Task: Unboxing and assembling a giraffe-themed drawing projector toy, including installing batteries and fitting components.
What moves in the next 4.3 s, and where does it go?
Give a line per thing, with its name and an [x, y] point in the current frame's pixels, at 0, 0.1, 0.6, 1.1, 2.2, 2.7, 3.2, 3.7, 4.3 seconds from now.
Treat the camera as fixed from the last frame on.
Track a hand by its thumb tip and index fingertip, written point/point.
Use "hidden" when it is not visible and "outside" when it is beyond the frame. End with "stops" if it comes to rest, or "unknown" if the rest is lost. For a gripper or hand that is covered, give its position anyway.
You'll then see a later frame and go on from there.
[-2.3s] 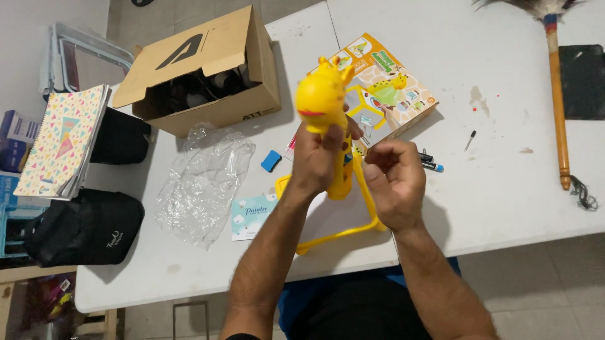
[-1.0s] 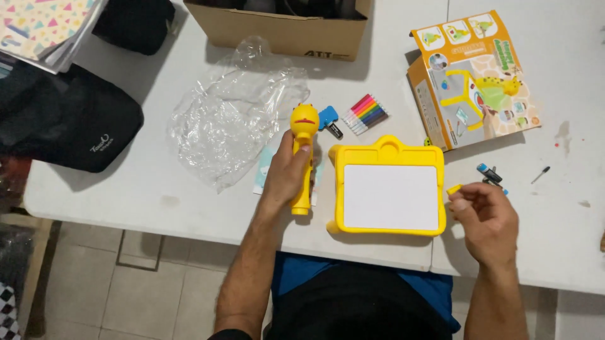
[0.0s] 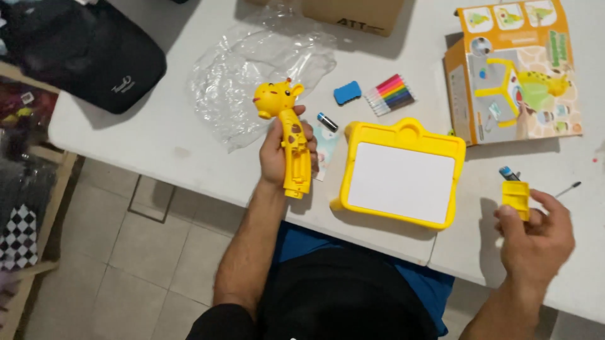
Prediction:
yellow giraffe projector: [291, 137] [292, 143] [338, 148] [347, 148] [362, 146] [363, 147] [365, 149] [381, 150] [410, 153]
yellow battery cover: [515, 199] [529, 206] [392, 220] [355, 199] [371, 189] [366, 194] [366, 198] [379, 199] [421, 194]
left hand: [277, 118]/[303, 111] [282, 127]/[308, 114] [324, 140]/[362, 117] [330, 139]/[365, 118] [347, 135]/[381, 115] [346, 135]/[380, 114] [350, 136]/[390, 122] [373, 133]/[410, 134] [419, 165]/[434, 138]
right hand: [504, 204]/[531, 191] [524, 212]/[544, 194] [379, 235]/[382, 209] [369, 196]/[368, 169] [382, 189]/[410, 164] [367, 208]/[385, 164] [368, 220]/[393, 163] [382, 209]/[403, 160] [390, 229]/[434, 172]

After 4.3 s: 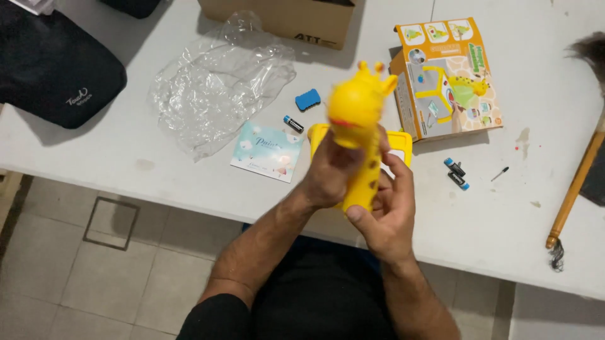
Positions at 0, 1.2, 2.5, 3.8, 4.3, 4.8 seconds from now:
yellow giraffe projector: [362, 142] [460, 195] stops
yellow battery cover: [373, 175] [475, 218] stops
yellow drawing board: [386, 156] [359, 166] [331, 176] [350, 252] [344, 262] [330, 254]
yellow table leg: hidden [427, 201] [419, 229] hidden hidden [411, 171]
yellow table leg: hidden hidden [402, 134] [400, 200] [393, 212] [401, 215]
yellow table leg: hidden [312, 213] hidden [346, 317] [352, 318] [339, 314]
yellow table leg: hidden hidden hidden [381, 254] [380, 246] [365, 240]
left hand: [370, 150]/[380, 127] [300, 171]/[329, 147] [385, 246]/[381, 211] [347, 196]/[375, 182] [400, 232]/[383, 229] [363, 222]/[353, 220]
right hand: [352, 212]/[385, 158] [401, 200]/[403, 182] [382, 232]/[400, 237] [384, 203]/[384, 201] [384, 215]/[391, 225] [391, 213]/[378, 224]

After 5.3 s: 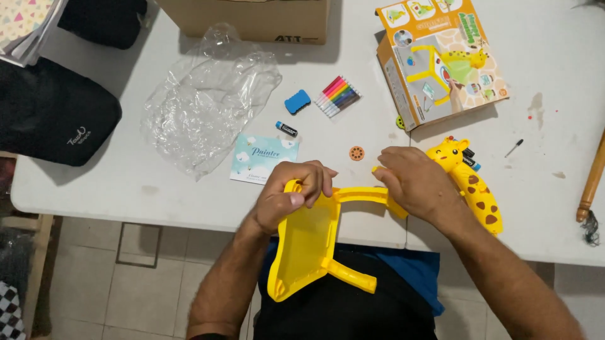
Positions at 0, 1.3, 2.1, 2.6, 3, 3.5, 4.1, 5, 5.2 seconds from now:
yellow drawing board: [304, 241] [323, 254] [321, 245] [338, 276] [332, 277] [308, 275] [283, 182] [288, 180] [288, 180]
yellow table leg: [380, 171] [402, 172] stops
yellow table leg: [353, 276] [369, 227] [355, 193] stops
yellow table leg: [361, 195] [344, 173] [374, 207] [378, 247] [374, 250] [386, 237] [346, 196] [359, 206] [359, 206]
orange toy box: [442, 64] [442, 64] [442, 64] [442, 64] [442, 64] [442, 64] [442, 64] [435, 44] [440, 3]
left hand: [300, 200]/[302, 202] [359, 242]/[348, 220] [347, 316]/[348, 286] [380, 273]/[362, 244] [367, 268]/[360, 248] [336, 241]/[336, 232] [339, 162]/[324, 150] [388, 15]/[384, 16] [388, 11]/[380, 13]
right hand: [376, 173]/[379, 161] [357, 235]/[364, 226] [380, 223]/[373, 180] [369, 257]/[371, 242] [367, 258]/[367, 242] [381, 244]/[381, 226] [346, 190]/[351, 176] [460, 215]/[502, 200] [468, 206]/[497, 193]

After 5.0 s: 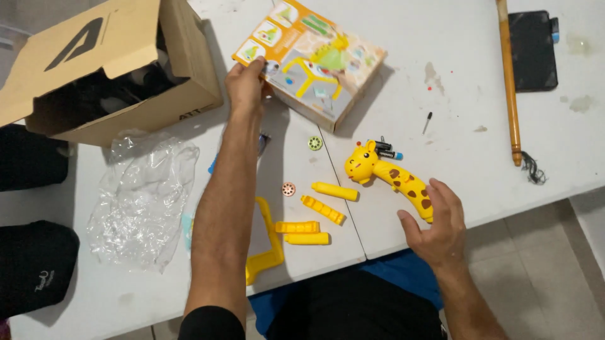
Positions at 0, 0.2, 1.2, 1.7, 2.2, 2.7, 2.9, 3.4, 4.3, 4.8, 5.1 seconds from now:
yellow giraffe projector: [395, 178] [394, 172] [427, 167] [401, 178] [390, 178] stops
yellow battery cover: [419, 196] [417, 190] [448, 186] [431, 190] stops
orange toy box: [314, 64] [295, 33] [296, 68] [305, 70] [314, 72] [381, 171] [413, 176] [435, 187] [360, 28] [358, 66] [323, 69]
left hand: [263, 58]/[261, 59] [257, 58]/[255, 60] [266, 102]/[276, 98] [269, 122]/[271, 96] [275, 90]/[274, 93] [362, 285]/[351, 241] [336, 272]/[318, 231] outside [271, 318]/[270, 298] outside outside
right hand: [402, 211]/[426, 186] [407, 199]/[426, 176] [434, 193]/[455, 176] [417, 196]/[440, 176] [412, 193]/[433, 164] [432, 187]/[444, 138] [462, 242]/[489, 157] [445, 184]/[462, 174] [388, 42]/[388, 23] [384, 82]/[371, 85] [388, 110]/[395, 106]

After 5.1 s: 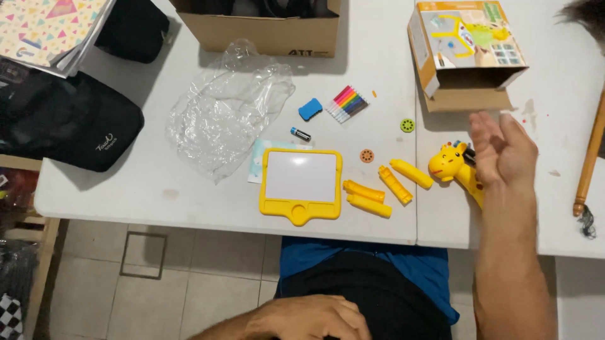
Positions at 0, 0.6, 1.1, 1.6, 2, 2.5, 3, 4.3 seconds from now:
yellow drawing board: [301, 182] [301, 182] [304, 177] [306, 190] [321, 203] [323, 214] [332, 197] [346, 206]
light blue Painter booklet: [258, 157] [258, 157] [258, 157] [258, 157] [258, 157] [289, 158] [323, 191] [343, 196]
left hand: outside [262, 186]/[254, 177] [278, 185]/[268, 182] [279, 195]/[262, 184] [270, 193]/[273, 181] [270, 157]/[263, 160] [299, 187]/[288, 186] [312, 197]/[311, 178]
right hand: [502, 114]/[500, 115] [345, 226]/[347, 206] [338, 229]/[345, 199] [348, 226]/[349, 198] [354, 221]/[361, 198] [360, 228]/[361, 207] [366, 220]/[369, 199] [405, 206]/[408, 171]

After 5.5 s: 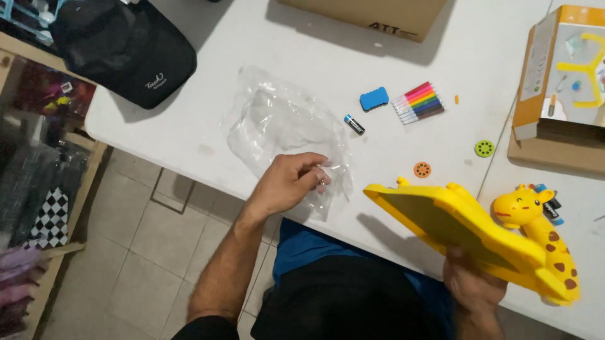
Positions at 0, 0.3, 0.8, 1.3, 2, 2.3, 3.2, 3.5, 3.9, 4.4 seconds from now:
yellow drawing board: [463, 236] [434, 222] [445, 195] [383, 184] [344, 158] [348, 151] [324, 156] stops
yellow table leg: [426, 200] [426, 200] [426, 200] [426, 200] [426, 200] [426, 200] [426, 200] [426, 200] [410, 195] [363, 219]
yellow table leg: [423, 218] [423, 218] [423, 218] [423, 218] [423, 218] [423, 218] [423, 218] [423, 218] [404, 210] [372, 239]
clear plastic bag: [284, 142] [307, 169] [336, 138] [329, 144] [350, 172] [355, 171] [350, 177] [340, 173] [335, 166] [329, 175]
left hand: [315, 171]/[330, 165] [353, 156]/[358, 157] [396, 201]/[392, 196] [399, 215]/[407, 204] [284, 163]/[276, 140] [282, 177]/[283, 168] [399, 263]/[394, 230] [373, 223]/[384, 201] [339, 191]/[333, 176] [365, 240]/[365, 237]
right hand: [457, 246]/[481, 226] [427, 240]/[455, 222] [416, 222]/[421, 203] [367, 199]/[369, 201] [351, 180]/[360, 165] [353, 175]/[366, 156] [414, 225]/[423, 200] [429, 234]/[440, 207] [408, 223]/[419, 214] [371, 250]/[372, 221]

